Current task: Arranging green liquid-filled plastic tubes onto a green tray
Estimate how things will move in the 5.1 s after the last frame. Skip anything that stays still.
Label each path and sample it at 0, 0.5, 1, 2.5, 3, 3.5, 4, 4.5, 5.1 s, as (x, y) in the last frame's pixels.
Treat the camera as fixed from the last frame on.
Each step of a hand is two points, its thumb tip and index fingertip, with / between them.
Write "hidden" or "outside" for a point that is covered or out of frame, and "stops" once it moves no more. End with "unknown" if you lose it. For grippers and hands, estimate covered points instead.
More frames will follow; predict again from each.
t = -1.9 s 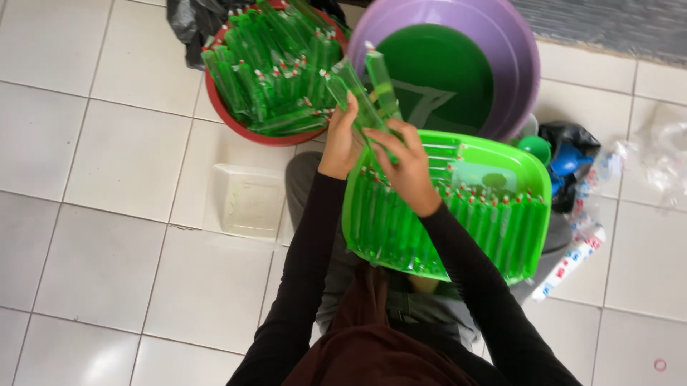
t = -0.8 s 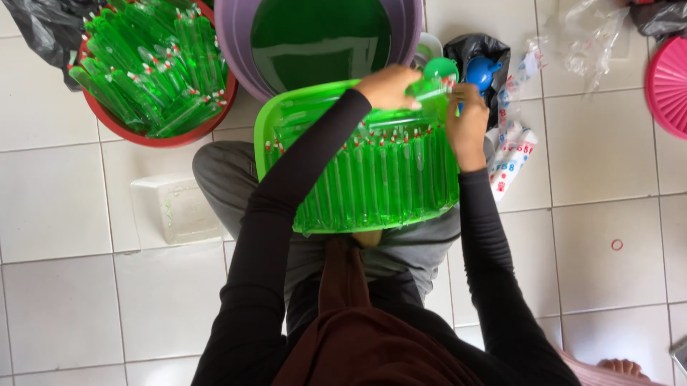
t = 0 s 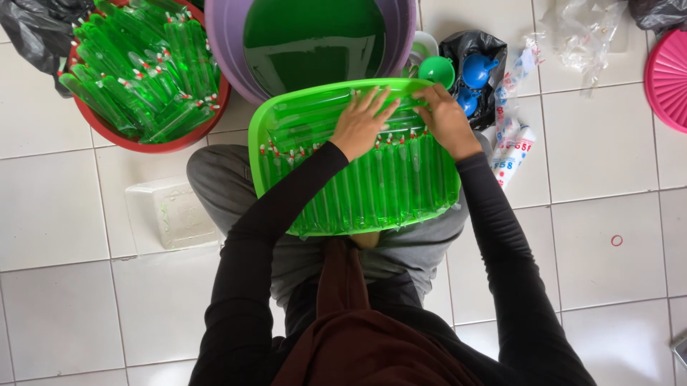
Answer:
bunch of green liquid tubes: hidden hidden (185, 74) (311, 137) (300, 124) stops
bunch of green liquid tubes: (178, 120) (178, 120) (178, 120) (178, 120) (178, 120) (178, 120) (166, 119) (145, 119) (344, 95)
left hand: (383, 124)/(398, 101) (321, 108)/(335, 87) (182, 120)/(167, 108) (274, 139)/(256, 114) (271, 126)/(258, 97) (165, 119)/(141, 104) (153, 140)/(139, 118) (130, 141)/(163, 121) (306, 97)/(295, 75)
right hand: (416, 109)/(415, 98) (393, 83)/(384, 68) (180, 72)/(182, 39) (327, 145)/(321, 107) (300, 139)/(282, 126) (219, 109)/(203, 77) (157, 124)/(151, 102) (134, 123)/(107, 98) (355, 109)/(369, 77)

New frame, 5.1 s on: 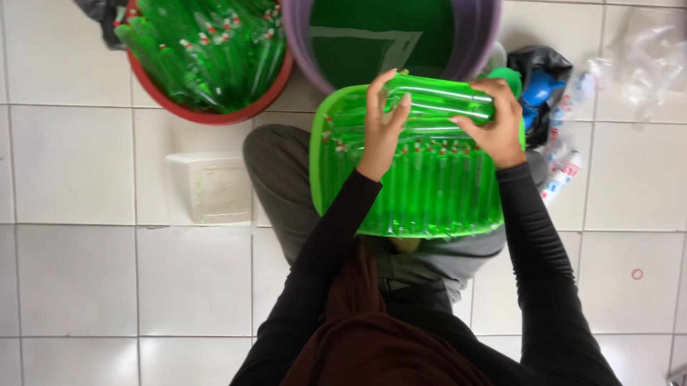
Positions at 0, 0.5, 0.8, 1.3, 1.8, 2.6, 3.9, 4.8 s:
bunch of green liquid tubes: (438, 101) (473, 122) (477, 123) (475, 125) (464, 116) stops
green liquid tube: hidden hidden hidden hidden hidden hidden (180, 79) (304, 119)
left hand: (406, 99)/(396, 74) (462, 133)/(464, 107) (471, 138)/(461, 91) (457, 124)/(454, 99) (456, 128)/(453, 94) (231, 78)/(196, 67) (185, 78)/(176, 67) (311, 122)/(307, 97)
right hand: (450, 117)/(473, 88) (492, 124)/(487, 109) (495, 132)/(508, 99) (488, 133)/(493, 101) (473, 124)/(486, 92) (240, 57)/(269, 47) (205, 83)/(214, 64) (303, 106)/(302, 100)

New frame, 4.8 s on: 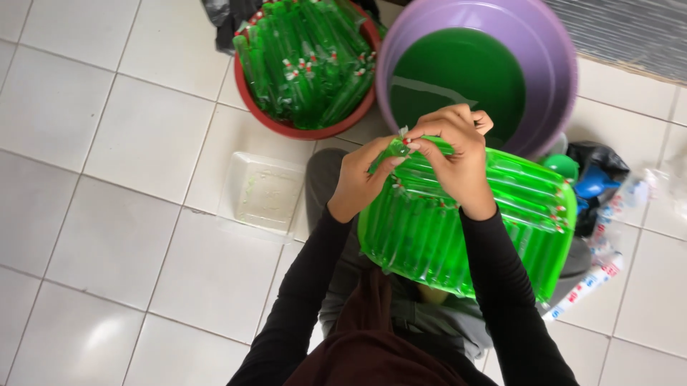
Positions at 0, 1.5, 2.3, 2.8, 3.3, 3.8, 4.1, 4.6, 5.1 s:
green liquid tube: (395, 152) (434, 200) (422, 197) stops
bunch of green liquid tubes: hidden hidden (306, 89) (302, 97) (294, 87) (458, 188) (491, 221) (478, 226) (478, 232)
left hand: (399, 157)/(403, 135) (403, 198)/(406, 195) (298, 105)/(283, 96) (307, 97)/(293, 89) (301, 92)/(279, 72) (481, 201)/(452, 174) (500, 232)/(484, 212) (469, 242)/(449, 225) (478, 227)/(466, 208)
right hand: (405, 143)/(406, 137) (460, 222)/(470, 201) (326, 109)/(325, 84) (301, 109)/(309, 79) (306, 100)/(302, 59) (496, 212)/(483, 161) (516, 243)/(512, 211) (511, 238)/(519, 220) (504, 232)/(523, 222)

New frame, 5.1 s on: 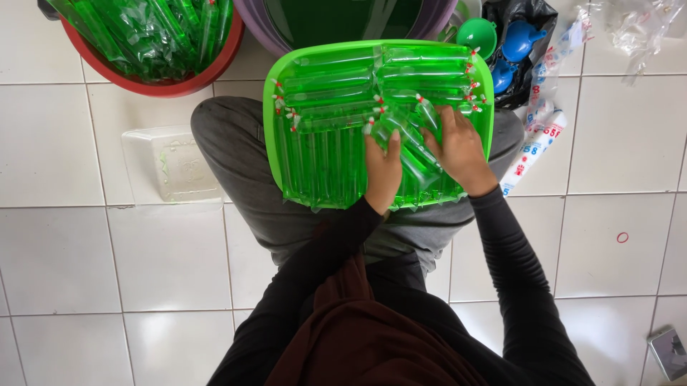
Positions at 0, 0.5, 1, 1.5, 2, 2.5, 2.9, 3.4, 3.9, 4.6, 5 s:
green plastic tray: (377, 124) (377, 124) (377, 124) (377, 124) (377, 124) (377, 124) (380, 137) (385, 137) (362, 161) (162, 318) (202, 315)
bunch of green liquid tubes: (410, 139) (425, 124) (415, 105) (403, 93) (409, 96) (407, 93) (140, 269) stops
left hand: (395, 134)/(380, 118) (412, 131)/(389, 101) (395, 128)/(359, 100) (371, 113)/(390, 93) (366, 129)/(368, 93) (348, 138)/(352, 109) (279, 153)/(265, 141) (272, 133)/(267, 142) (240, 172)/(239, 193) outside outside
right hand: (422, 132)/(437, 114) (445, 129)/(466, 121) (424, 84)/(424, 67) (409, 76)/(424, 53) (415, 156)/(428, 139) (414, 114)/(413, 82) (497, 121)/(497, 117) (499, 117)/(495, 126) (485, 120)/(485, 140) (158, 202)/(155, 206) (190, 240)/(175, 240)

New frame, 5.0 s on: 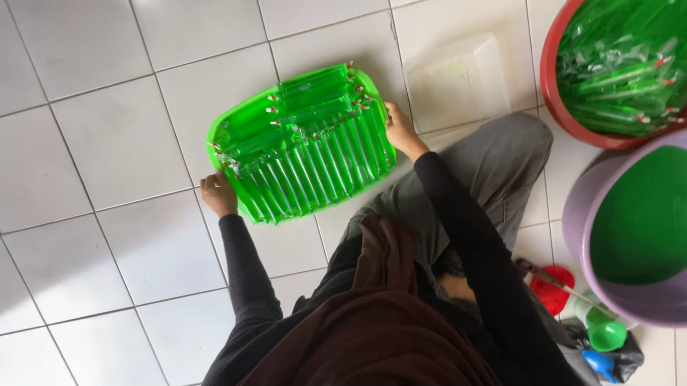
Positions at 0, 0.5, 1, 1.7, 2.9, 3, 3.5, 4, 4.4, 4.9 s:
green plastic tray: (302, 144) (333, 106) (339, 106) stops
bunch of green liquid tubes: hidden hidden hidden (589, 119) (597, 117) (596, 118) (594, 96) (602, 84) (606, 81) (685, 19)
left hand: (218, 169)/(220, 177) (248, 131)/(247, 137) (309, 94)/(305, 72) (567, 96)/(544, 94) (578, 129)/(602, 106) (582, 129)/(603, 107) (600, 88)/(614, 45) (581, 86)/(612, 34) (588, 92)/(599, 60) outside
right hand: (385, 119)/(381, 102) (410, 78)/(412, 61) (461, 95)/(459, 80) (561, 131)/(556, 133) (619, 114)/(615, 138) (617, 113)/(612, 138) (605, 106)/(593, 136) (584, 97)/(602, 100) (602, 83)/(615, 87) outside

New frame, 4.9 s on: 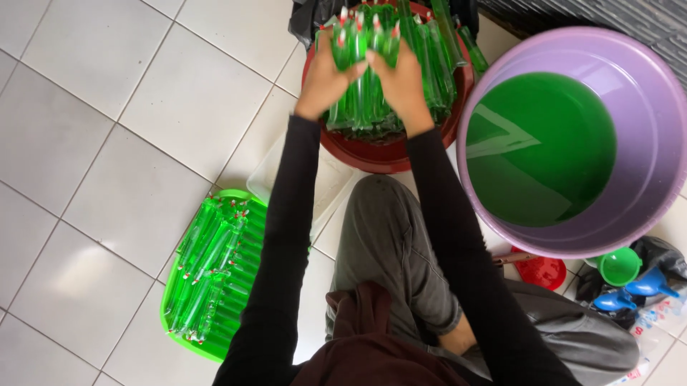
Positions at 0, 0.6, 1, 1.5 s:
bunch of green liquid tubes: (363, 62) (361, 45) (360, 45) (382, 57)
left hand: (371, 61)/(345, 29) (347, 44)/(330, 15) (345, 45)/(338, 16) (399, 163)/(384, 130)
right hand: (366, 50)/(375, 37) (374, 47)/(390, 19) (375, 41)/(394, 14) (382, 200)/(395, 168)

